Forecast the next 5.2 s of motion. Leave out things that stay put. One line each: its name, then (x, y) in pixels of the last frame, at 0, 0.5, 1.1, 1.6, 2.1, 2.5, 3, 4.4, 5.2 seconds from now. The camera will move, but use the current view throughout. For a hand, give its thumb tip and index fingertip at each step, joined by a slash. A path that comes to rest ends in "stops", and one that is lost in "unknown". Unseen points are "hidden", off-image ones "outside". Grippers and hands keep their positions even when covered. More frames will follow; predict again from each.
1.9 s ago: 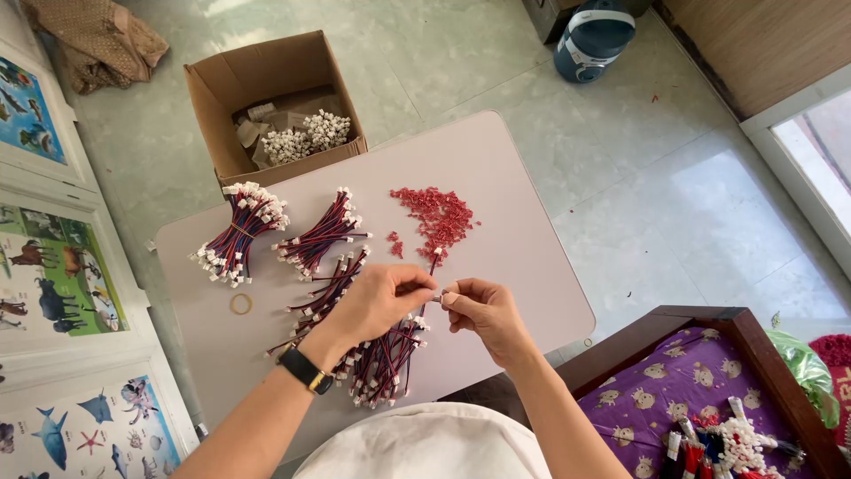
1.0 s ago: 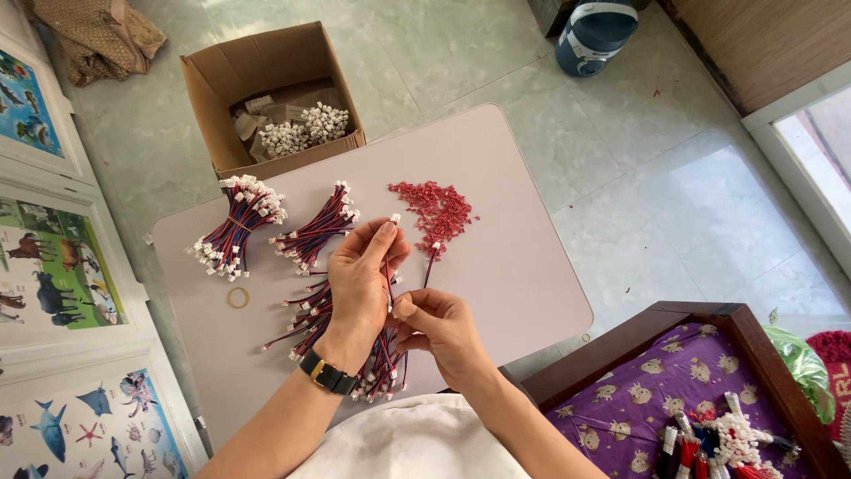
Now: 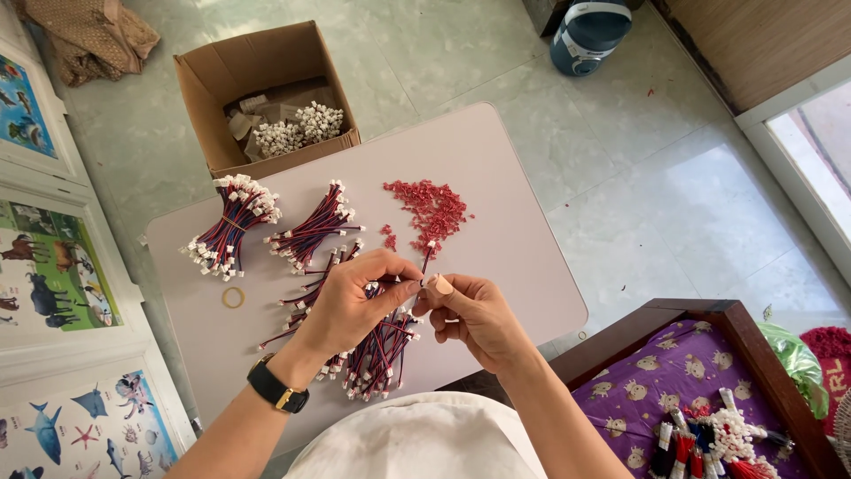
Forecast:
bunch of red and blue wires with white connectors: (404, 282) (395, 290) (401, 274) (391, 239) (391, 232) (405, 238) (410, 261) (399, 279) (356, 235)
red and blue wire with white connectors: (425, 261) (425, 261) (425, 261) (427, 279) (462, 262) (473, 241) (443, 265) (440, 270) hidden
left hand: (417, 287)/(422, 283) (422, 291)/(427, 289) (406, 294)/(411, 278) (392, 247)/(391, 249) (393, 242)/(391, 237) (408, 244)/(406, 242) (448, 275)/(451, 268) (437, 272)/(444, 272) (375, 234)/(382, 249)
right hand: (434, 278)/(424, 294) (428, 281)/(421, 291) (421, 279)/(418, 289) (432, 313)/(438, 317) (474, 289)/(474, 287) (494, 261)/(487, 262) (455, 269)/(447, 269) (445, 271)/(439, 272) (418, 342)/(413, 335)

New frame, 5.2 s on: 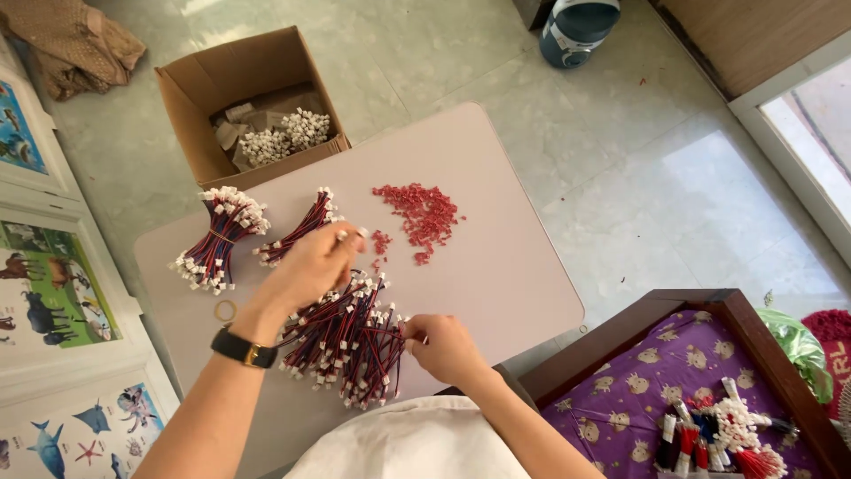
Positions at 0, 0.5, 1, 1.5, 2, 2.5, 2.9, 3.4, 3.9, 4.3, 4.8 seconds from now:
bunch of red and blue wires with white connectors: (340, 241) (364, 276) (369, 256) (357, 251) (379, 283) (386, 288) (382, 276) (410, 276) (418, 295) (390, 316) (343, 325)
red and blue wire with white connectors: hidden hidden hidden (430, 313) (431, 325) (424, 295) (418, 284) (435, 286) (448, 292) (430, 316) (402, 329)
left hand: (360, 239)/(368, 253) (382, 287)/(381, 297) (368, 262)/(368, 264) (378, 264)/(372, 261) (397, 290)/(400, 284) (413, 287)/(417, 281) (415, 277)/(415, 277) (431, 275)/(434, 279) (443, 288)/(441, 292) (410, 305)/(416, 303) (383, 329)/(387, 330)
right hand: (411, 344)/(406, 338) (424, 302)/(415, 292) (396, 349)/(411, 350) (450, 294)/(450, 297) (431, 294)/(425, 287) (420, 279)/(415, 279) (424, 277)/(421, 276) (425, 281)/(430, 278) (449, 285)/(444, 283) (424, 295)/(420, 299) (403, 314)/(401, 319)

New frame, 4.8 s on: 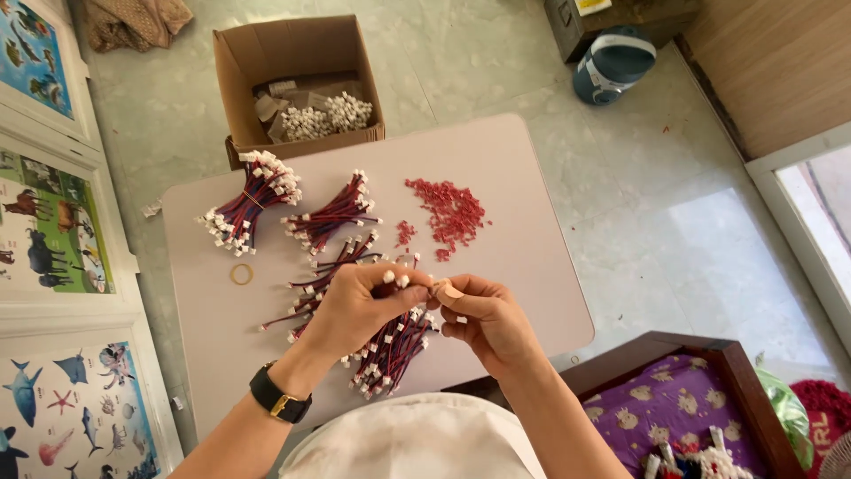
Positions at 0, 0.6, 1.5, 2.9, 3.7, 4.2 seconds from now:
bunch of red and blue wires with white connectors: (388, 283) (349, 236) (355, 221) (400, 282) (350, 277) (384, 292)
left hand: (426, 294)/(431, 295) (364, 234)/(371, 256) (390, 230)/(385, 234) (425, 283)/(430, 284) (351, 281)/(341, 288) (386, 301)/(386, 298)
right hand: (440, 288)/(436, 294) (440, 260)/(428, 249) (410, 326)/(396, 320) (431, 277)/(429, 284) (434, 344)/(426, 312) (433, 298)/(434, 291)

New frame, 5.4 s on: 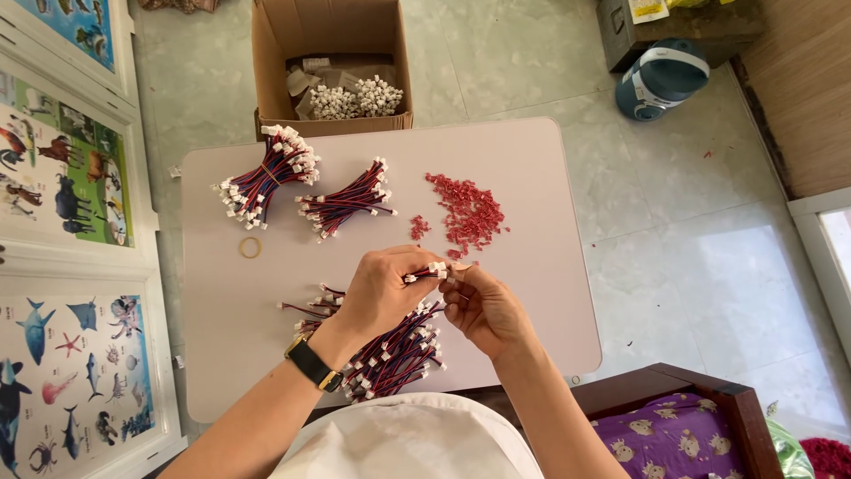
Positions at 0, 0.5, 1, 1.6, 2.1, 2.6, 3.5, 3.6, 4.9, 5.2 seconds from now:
bunch of red and blue wires with white connectors: (418, 275) (420, 283) (403, 269) (403, 275) (406, 266) (406, 255) (405, 239) (397, 243) (401, 269) (387, 269)
red and blue wire with white connectors: (445, 283) (446, 287) (438, 285) (430, 292) (433, 282) hidden hidden hidden hidden hidden
left hand: (443, 276)/(446, 276) (441, 282)/(450, 279) (428, 285)/(430, 285) (426, 287)/(432, 284) (431, 281)/(420, 293) (414, 265)/(409, 264) (426, 263)/(415, 259) (425, 264)/(414, 265) (433, 281)/(417, 286) (426, 289)/(418, 291)
right hand: (456, 271)/(451, 272) (453, 274)/(449, 276) (445, 288)/(448, 259) (441, 286)/(436, 290) (443, 273)/(439, 275) (429, 282)/(424, 279) (433, 278)/(427, 272) (433, 280)/(427, 271) (434, 275)/(431, 277) (426, 282)/(424, 284)

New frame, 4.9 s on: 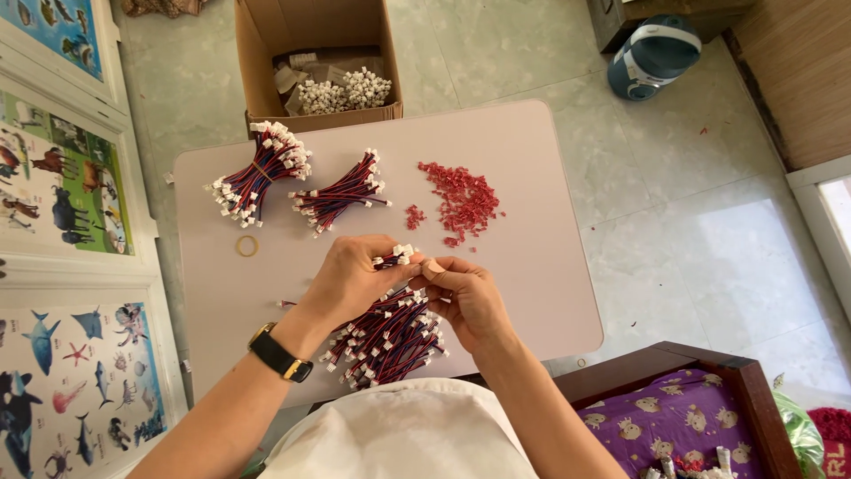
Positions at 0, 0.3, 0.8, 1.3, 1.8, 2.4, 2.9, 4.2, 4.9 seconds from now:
bunch of red and blue wires with white connectors: (391, 261) (377, 261) (374, 250) (334, 239) (431, 224) (472, 227) (452, 252) (440, 275) (432, 265)
red and blue wire with white connectors: hidden hidden hidden hidden (396, 289) (441, 288) (470, 277) (455, 284) (453, 276)
left hand: (424, 271)/(408, 276) (417, 279)/(409, 281) (405, 278)/(410, 270) (350, 240)/(353, 256) (430, 236)/(427, 230) (477, 238)/(471, 234) (478, 278)/(469, 272) (439, 277)/(447, 277) (444, 275)/(450, 274)
right hand: (426, 265)/(423, 267) (419, 273)/(416, 275) (417, 271)/(417, 273) (375, 298)/(375, 290) (405, 283)/(398, 285) (470, 286)/(465, 287) (480, 278)/(471, 276) (453, 273)/(447, 279) (459, 264)/(448, 269)

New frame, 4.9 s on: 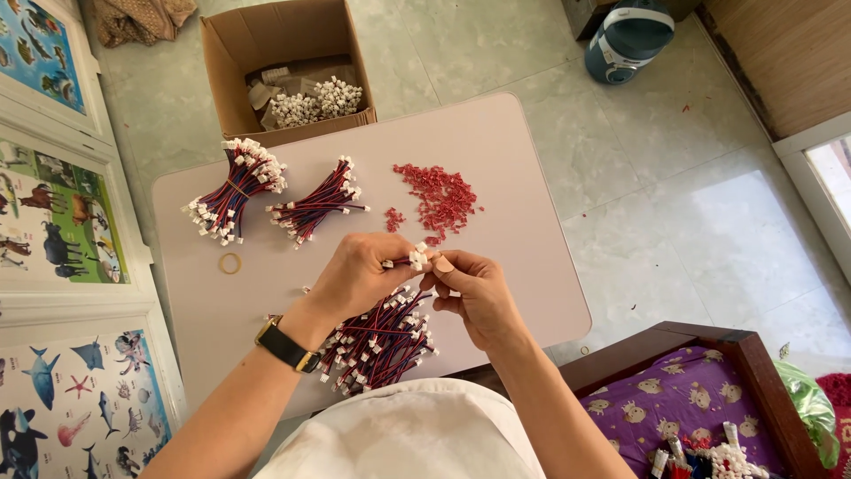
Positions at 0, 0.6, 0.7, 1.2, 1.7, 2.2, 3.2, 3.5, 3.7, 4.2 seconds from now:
bunch of red and blue wires with white connectors: (406, 261) (363, 237) (347, 230) (447, 268) (416, 241) (405, 271) (395, 252) (331, 230) (328, 228) (418, 225)
red and blue wire with white connectors: hidden hidden hidden hidden (419, 298) (427, 278) (418, 278) hidden hidden hidden
left hand: (419, 270)/(423, 268) (380, 241)/(386, 256) (365, 234)/(372, 256) (440, 282)/(438, 278) (433, 264)/(429, 255) (420, 280)/(414, 285) (423, 274)/(414, 267) (352, 230)/(360, 246) (355, 223)/(357, 243) (417, 238)/(411, 236)
right hand: (435, 258)/(426, 264) (411, 266)/(409, 263) (407, 266)/(409, 267) (416, 348)/(409, 329) (438, 297)/(439, 287) (436, 275)/(446, 259) (420, 267)/(416, 270) (369, 340)/(362, 321) (377, 334)/(370, 337) (376, 332)/(373, 335)

